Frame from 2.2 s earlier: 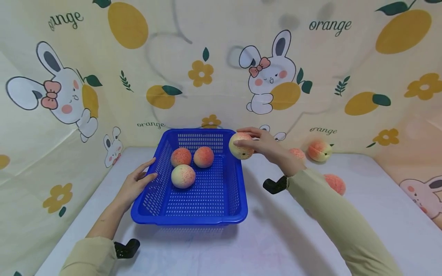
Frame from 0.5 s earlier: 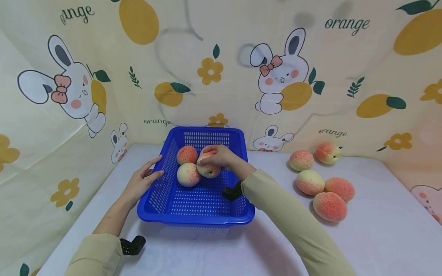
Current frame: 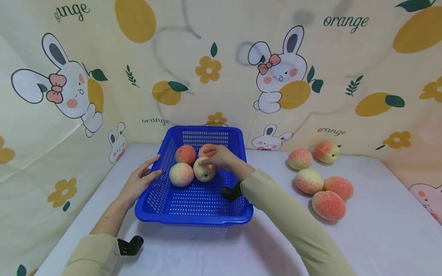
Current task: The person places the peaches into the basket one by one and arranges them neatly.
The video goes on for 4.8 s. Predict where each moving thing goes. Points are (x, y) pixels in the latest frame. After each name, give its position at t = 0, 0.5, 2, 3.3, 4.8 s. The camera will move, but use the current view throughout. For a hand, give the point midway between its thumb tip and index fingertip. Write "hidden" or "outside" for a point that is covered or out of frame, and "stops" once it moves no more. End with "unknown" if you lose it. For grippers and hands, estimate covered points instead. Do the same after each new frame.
right hand: (205, 159) (208, 158) (262, 158) (305, 180) (331, 193)

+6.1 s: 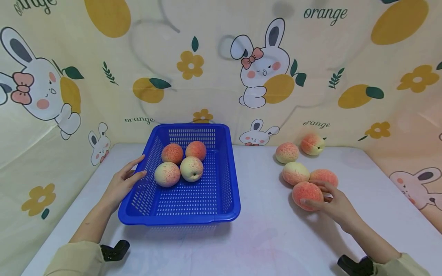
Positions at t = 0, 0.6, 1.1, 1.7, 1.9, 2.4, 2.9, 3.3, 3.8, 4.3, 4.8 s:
red-pink peach: (307, 196) (296, 190) (283, 184) (267, 172) (260, 166) (243, 151) (227, 144) (219, 142) (211, 146) (209, 154) (211, 158)
right hand: (311, 191) (300, 184) (287, 178) (271, 166) (264, 160) (246, 146) (230, 139) (221, 137) (212, 141) (211, 149) (211, 148)

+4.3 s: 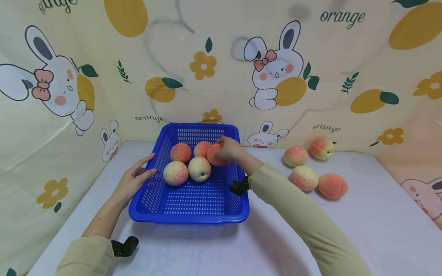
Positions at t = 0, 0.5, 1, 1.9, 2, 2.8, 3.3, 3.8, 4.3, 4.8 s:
pale yellow peach with pink blush: (304, 178) (304, 178) (304, 178) (304, 178) (304, 178) (304, 178) (308, 178) (301, 180) (295, 181) (283, 174)
right hand: (219, 149) (220, 149) (226, 145) (261, 150) (265, 152) (291, 160) (298, 165) (297, 171) (292, 174) (282, 168)

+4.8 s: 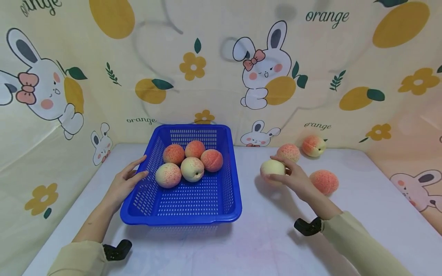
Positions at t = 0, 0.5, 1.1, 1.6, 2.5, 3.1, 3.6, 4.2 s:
pale yellow peach with pink blush: (273, 172) (257, 162) (234, 152) (219, 153) (208, 173) (212, 191) stops
right hand: (273, 166) (257, 157) (236, 146) (217, 149) (205, 172) (209, 170) (223, 158) (247, 152)

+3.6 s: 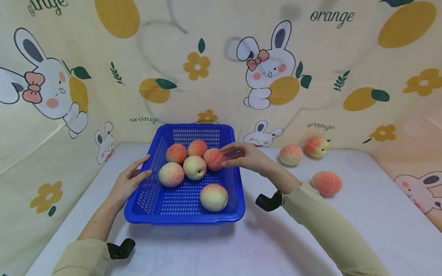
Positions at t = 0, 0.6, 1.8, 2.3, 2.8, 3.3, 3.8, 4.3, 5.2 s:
speckled pink and yellow peach: (291, 155) (291, 155) (291, 155) (289, 155) (290, 154) (288, 156) (280, 155) (271, 156) (253, 152)
right hand: (226, 158) (250, 152) (285, 145) (292, 144) (295, 148) (294, 150) (285, 150) (275, 150) (254, 147)

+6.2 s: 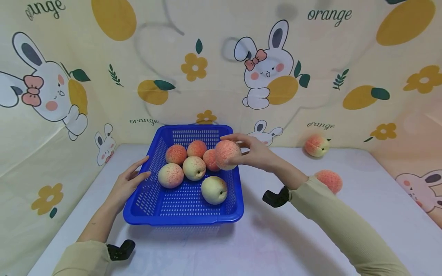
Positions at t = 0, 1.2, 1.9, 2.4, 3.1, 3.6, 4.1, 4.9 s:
speckled pink and yellow peach: (227, 155) (196, 177) (189, 189) stops
right hand: (227, 150) (194, 175) (198, 179) (209, 170) (239, 157) (254, 162) (275, 164) (300, 164)

